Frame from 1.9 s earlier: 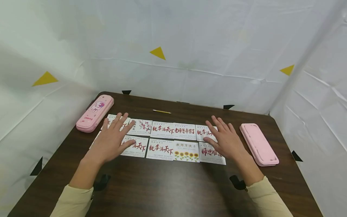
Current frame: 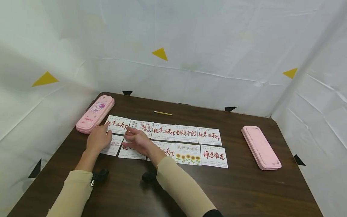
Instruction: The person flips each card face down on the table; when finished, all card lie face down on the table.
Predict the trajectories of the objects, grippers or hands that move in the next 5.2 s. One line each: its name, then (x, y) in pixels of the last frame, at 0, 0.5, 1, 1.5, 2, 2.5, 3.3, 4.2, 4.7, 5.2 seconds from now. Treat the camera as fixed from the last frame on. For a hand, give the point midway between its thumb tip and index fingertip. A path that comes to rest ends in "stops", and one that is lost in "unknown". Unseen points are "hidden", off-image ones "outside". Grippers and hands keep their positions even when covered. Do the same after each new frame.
white card with red calligraphy: (117, 125) (117, 125) (117, 125) (117, 124) (121, 121) (119, 118) (115, 121) (118, 126) stops
left hand: (113, 126) (113, 125) (112, 124) (110, 122) (110, 120) (112, 116) (109, 117) (113, 121) (113, 121) (125, 120)
right hand: (130, 130) (130, 129) (130, 129) (131, 128) (135, 125) (138, 121) (132, 126) (130, 127) (132, 126) (154, 124)

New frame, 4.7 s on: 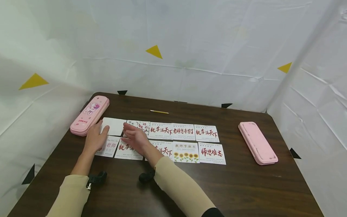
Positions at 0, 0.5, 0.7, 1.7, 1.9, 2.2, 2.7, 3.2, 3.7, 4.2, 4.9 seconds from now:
left hand: (109, 122) (120, 120) (129, 123) (129, 124) (128, 124) (130, 124) (130, 123) (131, 123) (129, 122) stops
right hand: (129, 126) (150, 124) (153, 126) (153, 126) (153, 126) (153, 126) (153, 127) (149, 127) (151, 125) (154, 121) (154, 125)

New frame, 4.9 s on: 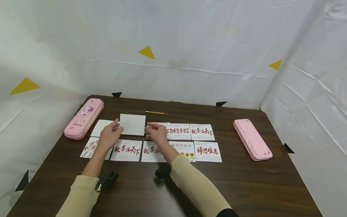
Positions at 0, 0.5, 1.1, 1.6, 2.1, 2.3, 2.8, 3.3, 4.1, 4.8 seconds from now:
left hand: (123, 122) (125, 123) (126, 124) (129, 123) (148, 127) (149, 127) (150, 127) (150, 127) (150, 126) (148, 123)
right hand: (149, 125) (148, 129) (148, 129) (155, 124) (174, 127) (174, 127) (174, 127) (176, 126) (172, 128) (172, 127)

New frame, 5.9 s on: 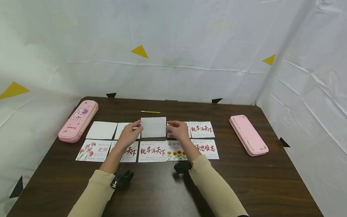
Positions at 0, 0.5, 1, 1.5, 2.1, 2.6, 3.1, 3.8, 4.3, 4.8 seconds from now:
left hand: (144, 123) (146, 124) (146, 125) (149, 123) (168, 123) (170, 123) stops
right hand: (169, 124) (169, 125) (168, 126) (179, 121) (194, 125) (194, 126) (193, 126) (194, 126) stops

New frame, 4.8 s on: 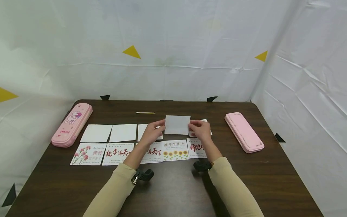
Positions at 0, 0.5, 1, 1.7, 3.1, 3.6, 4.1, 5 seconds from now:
left hand: (167, 123) (167, 124) (168, 125) (169, 126) (191, 124) stops
right hand: (190, 123) (189, 126) (188, 126) (192, 124) (213, 126) (213, 128) (212, 123) (213, 121)

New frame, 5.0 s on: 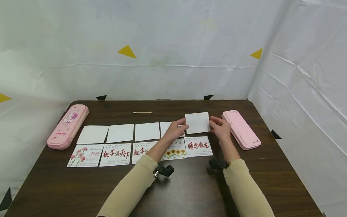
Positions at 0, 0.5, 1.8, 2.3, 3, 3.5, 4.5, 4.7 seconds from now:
left hand: (188, 121) (189, 123) (161, 124) (85, 144) (82, 148) (82, 148) (76, 147) (73, 146)
right hand: (210, 119) (208, 122) (197, 120) (132, 143) (109, 149) (108, 150) (105, 149) (105, 147)

